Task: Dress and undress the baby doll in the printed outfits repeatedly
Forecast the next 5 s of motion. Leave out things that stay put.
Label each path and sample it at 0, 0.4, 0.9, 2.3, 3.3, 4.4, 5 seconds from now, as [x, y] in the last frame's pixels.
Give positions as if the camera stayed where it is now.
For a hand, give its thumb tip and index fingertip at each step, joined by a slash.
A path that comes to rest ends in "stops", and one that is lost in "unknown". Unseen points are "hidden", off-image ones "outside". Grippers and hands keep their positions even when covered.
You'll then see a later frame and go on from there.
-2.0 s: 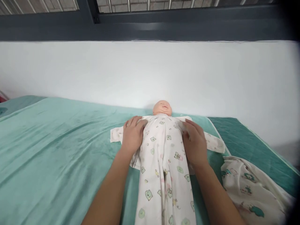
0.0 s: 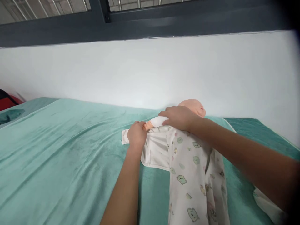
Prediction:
baby doll: [191, 139] [183, 144] [177, 129] [168, 125] [169, 126] [182, 143] [182, 143]
white baby shirt with pale green print: [156, 149] [154, 154] [151, 157] [208, 150] [209, 156] [139, 153] [139, 153]
baby pants with pale green print: [197, 178] [197, 178] [197, 178] [197, 178] [197, 178] [186, 187] [187, 218]
left hand: [141, 129]/[146, 125] [152, 128]/[151, 124] [150, 130]/[154, 118] [206, 132]/[206, 130] [206, 131]/[205, 132] [180, 133]/[169, 139] [161, 160]/[156, 161]
right hand: [165, 122]/[164, 121] [155, 127]/[155, 126] [203, 131]/[200, 123] [217, 128]/[211, 129] [213, 128]/[207, 117] [190, 137]/[194, 145] [208, 170]/[212, 174]

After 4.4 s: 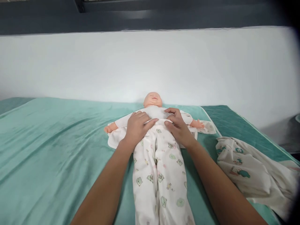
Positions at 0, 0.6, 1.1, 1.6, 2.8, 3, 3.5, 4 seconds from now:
baby pants with pale green print: [158, 161] [160, 181] [162, 195] [163, 170] [162, 176] [164, 180] [165, 185] [164, 184]
left hand: [156, 120]/[148, 127] [140, 144]/[138, 146] [144, 168]/[139, 162] [151, 143]/[147, 142] [147, 158]/[144, 154] [149, 168]/[146, 171] [155, 195]/[148, 187] [152, 196]/[148, 188]
right hand: [164, 121]/[168, 128] [178, 147]/[183, 151] [177, 157]/[187, 161] [180, 142]/[181, 137] [174, 169]/[181, 169] [178, 170]/[182, 169] [182, 186]/[187, 189] outside/[180, 200]

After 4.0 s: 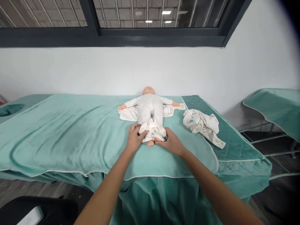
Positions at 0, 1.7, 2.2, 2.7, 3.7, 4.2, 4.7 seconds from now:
baby doll: [150, 105] [150, 105] [150, 105] [150, 105] [149, 107] [127, 103] [97, 107]
baby pants with pale green print: [153, 131] [192, 186] [172, 143] [138, 128] [125, 125] stops

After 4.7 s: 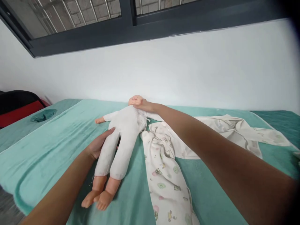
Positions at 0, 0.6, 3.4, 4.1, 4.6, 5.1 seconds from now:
white baby shirt with pale green print: [218, 133] [206, 141] hidden hidden hidden hidden
baby pants with pale green print: [165, 178] [173, 203] hidden hidden hidden hidden
left hand: [117, 128]/[123, 138] [169, 159]/[156, 141] outside [228, 152]/[228, 149] [228, 152]/[232, 152] [226, 145]/[226, 145]
right hand: [133, 105]/[136, 102] [218, 132]/[219, 130] unknown

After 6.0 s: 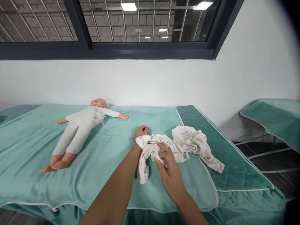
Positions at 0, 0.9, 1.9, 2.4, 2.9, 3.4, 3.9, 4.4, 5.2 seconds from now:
white baby shirt with teal print: [195, 142] [195, 142] [171, 139] [150, 161] [144, 149] [139, 143] [148, 142] [146, 142] [147, 134]
baby pants with teal print: [154, 150] hidden [215, 149] [219, 153] [223, 157] stops
left hand: [147, 128]/[149, 130] [154, 131]/[155, 127] [151, 113]/[152, 115] [152, 125]/[155, 121] [130, 123]/[126, 125] [125, 120]/[128, 117] [118, 128]/[117, 126] [138, 137]/[138, 133] [141, 122]/[137, 117]

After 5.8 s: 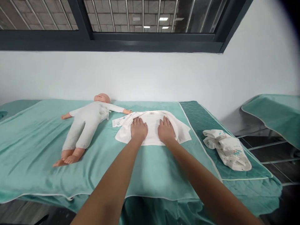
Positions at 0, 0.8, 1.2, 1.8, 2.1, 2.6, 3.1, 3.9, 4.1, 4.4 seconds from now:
left hand: [145, 122]/[140, 118] [148, 128]/[149, 124] [149, 126]/[150, 121] [151, 125]/[152, 119] [147, 126]/[149, 122] [131, 135]/[133, 134] [125, 131]/[124, 129] [126, 135]/[129, 133] [133, 138]/[135, 139] [135, 142]/[134, 149]
right hand: [161, 126]/[161, 120] [183, 126]/[187, 129] [190, 112]/[192, 113] [176, 130]/[175, 125] [167, 148]/[163, 143] [166, 160]/[164, 151] [138, 116]/[137, 115] [142, 115]/[141, 112] [141, 118]/[141, 115] [136, 133]/[134, 127]

